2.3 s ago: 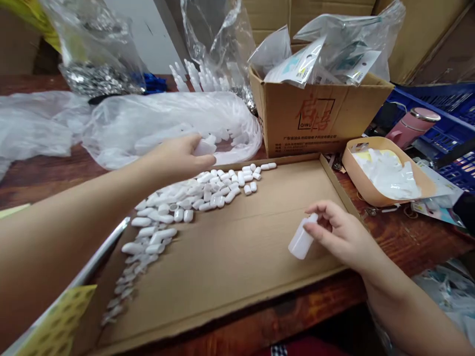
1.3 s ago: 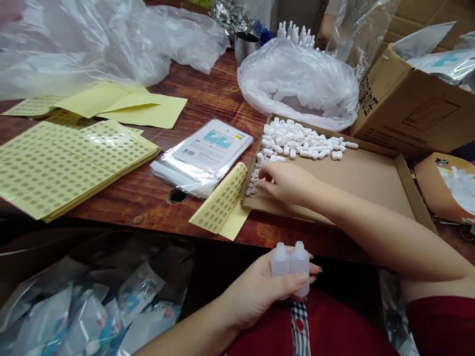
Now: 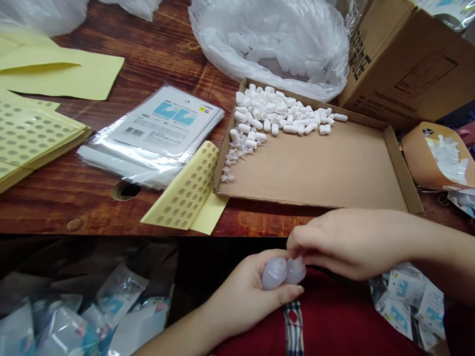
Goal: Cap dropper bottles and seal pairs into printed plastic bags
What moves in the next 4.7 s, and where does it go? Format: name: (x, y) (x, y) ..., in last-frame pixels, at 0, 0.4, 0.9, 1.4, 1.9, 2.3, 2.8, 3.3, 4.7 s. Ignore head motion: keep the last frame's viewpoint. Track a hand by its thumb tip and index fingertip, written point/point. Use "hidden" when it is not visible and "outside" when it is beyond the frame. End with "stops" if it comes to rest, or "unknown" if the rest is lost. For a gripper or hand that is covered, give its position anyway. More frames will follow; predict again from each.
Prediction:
translucent dropper bottle: (295, 271) (289, 266) (288, 261) (312, 267) (326, 265) (308, 256) (321, 262) (344, 276) (358, 278)
translucent dropper bottle: (273, 274) (267, 268) (267, 264) (293, 267) (306, 263) (289, 251) (301, 255) (325, 268) (341, 270)
small clear nozzle tip: (299, 260) (297, 251) (296, 246) (301, 241) (305, 236) (309, 232) (325, 242) hidden hidden
small clear nozzle tip: hidden hidden hidden (303, 253) (320, 248) (291, 232) (306, 238) (332, 256) (350, 262)
white bottle cap: hidden hidden hidden hidden hidden (322, 121) (342, 229) (359, 263) (365, 266)
left hand: (304, 286)/(296, 273) (299, 287)/(295, 266) (296, 280)/(292, 263) (324, 283)/(311, 274) (340, 279)/(321, 272) (322, 260)/(313, 249) (336, 273)/(321, 261) (363, 293)/(340, 282) (375, 296)/(352, 288)
right hand: (308, 261)/(296, 266) (227, 169)/(229, 170) (249, 178)/(250, 182) (311, 244)/(307, 253) (326, 235)/(318, 238) (318, 127)/(319, 126) (344, 222)/(332, 219) (370, 267)/(356, 267) (376, 271)/(360, 272)

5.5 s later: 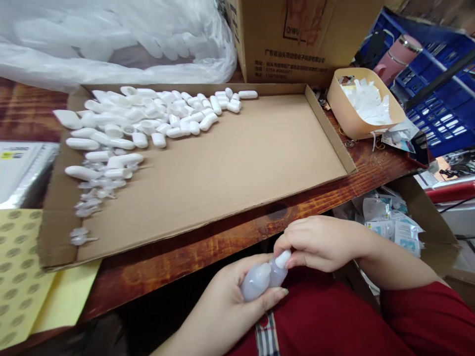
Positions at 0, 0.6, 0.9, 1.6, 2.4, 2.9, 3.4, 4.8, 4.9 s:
translucent dropper bottle: (276, 275) (234, 256) (234, 261) (246, 262) (250, 263) (249, 262) (250, 263) (284, 282) (274, 280)
translucent dropper bottle: (255, 282) (210, 259) (210, 260) (224, 263) (228, 264) (228, 262) (229, 264) (258, 303) (254, 300)
small clear nozzle tip: (265, 269) (209, 233) (212, 231) hidden hidden hidden hidden hidden hidden
white bottle cap: (283, 259) (232, 223) (234, 225) (251, 240) (257, 242) (256, 243) (256, 247) (299, 288) (291, 279)
white bottle cap: hidden (232, 103) (225, 112) (222, 237) (226, 245) (229, 243) (231, 245) (270, 304) (266, 302)
left hand: (289, 288)/(284, 269) (236, 257)/(249, 241) (236, 259)/(251, 243) (253, 275)/(258, 266) (256, 280)/(259, 265) (255, 280)/(258, 265) (255, 280)/(255, 273) (293, 320)/(288, 259) (292, 329)/(277, 247)
right hand: (284, 270)/(274, 265) (235, 107)/(234, 106) (226, 121)/(224, 115) (228, 239)/(221, 241) (212, 253)/(229, 237) (214, 247)/(238, 237) (226, 252)/(233, 247) (261, 325)/(231, 261) (250, 321)/(231, 288)

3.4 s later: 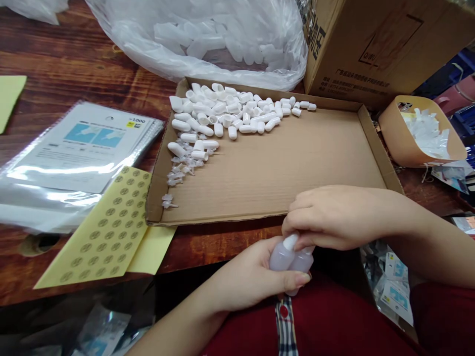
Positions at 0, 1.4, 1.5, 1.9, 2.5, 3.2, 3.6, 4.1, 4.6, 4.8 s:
translucent dropper bottle: (301, 263) (340, 291) (330, 285) (320, 263) (318, 264) (380, 239) (380, 241) (343, 271) (321, 265) (319, 265)
translucent dropper bottle: (281, 258) (312, 303) (308, 299) (294, 261) (296, 262) (356, 233) (356, 236) (325, 274) (309, 273) (306, 272)
white bottle cap: (308, 249) (356, 300) (348, 289) (331, 267) (325, 269) (398, 223) (397, 223) (340, 257) (315, 242) (313, 241)
white bottle cap: (290, 241) (324, 307) (321, 305) (302, 257) (298, 258) (373, 208) (372, 210) (318, 253) (302, 248) (299, 249)
printed plastic bag: (83, 154) (83, 154) (83, 154) (93, 152) outside (299, 182) (282, 188) (283, 199) stops
white adhesive backing strip: hidden hidden hidden hidden hidden hidden (329, 252) (311, 262) (306, 266) (304, 268)
left hand: (312, 281)/(303, 274) (348, 329)/(343, 269) (350, 338)/(334, 255) (81, 144)/(21, 126) unknown
right hand: (290, 248)/(289, 243) (313, 325)/(286, 257) (303, 317)/(282, 281) (293, 277)/(281, 254) (293, 283)/(281, 256) (357, 250)/(341, 223) (354, 255)/(343, 218) (335, 301)/(315, 271) (321, 296)/(301, 287) (318, 294)/(299, 285)

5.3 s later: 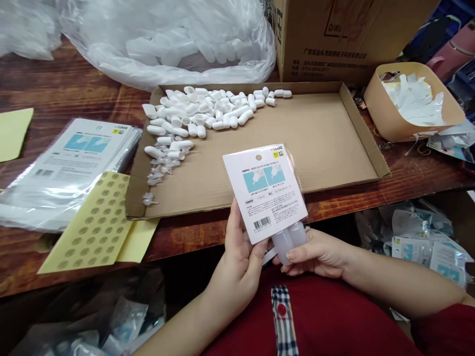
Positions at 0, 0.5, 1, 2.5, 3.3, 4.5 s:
translucent dropper bottle: (297, 236) (307, 260) hidden hidden hidden hidden
translucent dropper bottle: (283, 245) (285, 265) (283, 274) hidden hidden hidden
printed plastic bag: (266, 195) (272, 216) (270, 221) (284, 259) (275, 248) (276, 199)
white adhesive backing strip: (270, 255) (282, 269) (295, 286) (309, 304) hidden (284, 263)
left hand: (265, 236)/(233, 195) (279, 269)/(269, 217) (280, 279)/(279, 228) (295, 285)/(319, 268) (285, 270)/(299, 237) (268, 229)/(275, 207)
right hand: (285, 262)/(274, 254) (316, 309)/(282, 248) (306, 249)/(297, 214) (323, 241)/(306, 239) (314, 235)/(312, 240) (306, 224)/(306, 185)

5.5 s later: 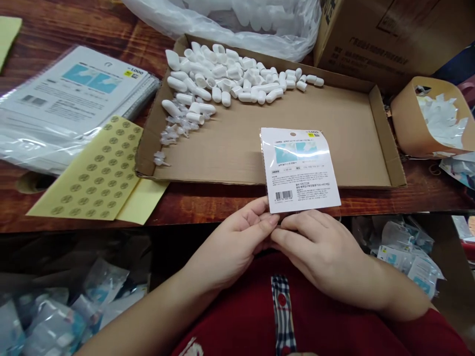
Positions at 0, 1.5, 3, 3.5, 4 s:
printed plastic bag: (300, 172) (307, 174) hidden (296, 185) (304, 180)
white adhesive backing strip: hidden (315, 251) (453, 109) hidden hidden
left hand: (285, 216)/(296, 194) (292, 217)/(302, 203) unknown
right hand: (282, 243)/(272, 239) (325, 262)/(324, 266) (466, 99)/(450, 103) (474, 72)/(471, 65) (303, 224)/(290, 197)

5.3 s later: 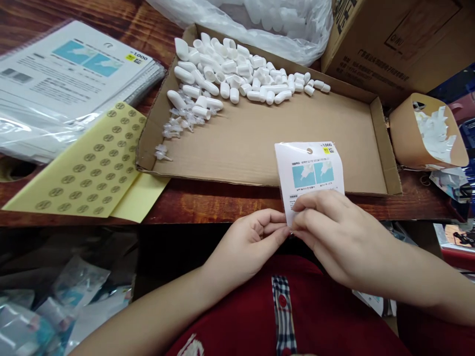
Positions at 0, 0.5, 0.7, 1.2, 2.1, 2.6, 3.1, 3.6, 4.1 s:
printed plastic bag: (310, 183) (305, 183) (306, 182) (306, 183) (302, 191) (292, 196) (281, 212) (270, 223) (285, 234)
left hand: (301, 232)/(298, 227) (288, 232)/(295, 233) (286, 234)/(296, 233) (290, 230)/(293, 232) (289, 225)/(283, 221) (299, 243)/(291, 224) (287, 252)/(281, 246) (289, 260)/(278, 243) (280, 275)/(283, 245)
right hand: (304, 230)/(294, 231) (292, 214)/(291, 221) (291, 213)/(290, 219) (287, 214)/(291, 220) (328, 232)/(331, 229) (341, 232)/(340, 232) (329, 238)/(326, 246) (312, 245)/(310, 244) (326, 270)/(309, 265)

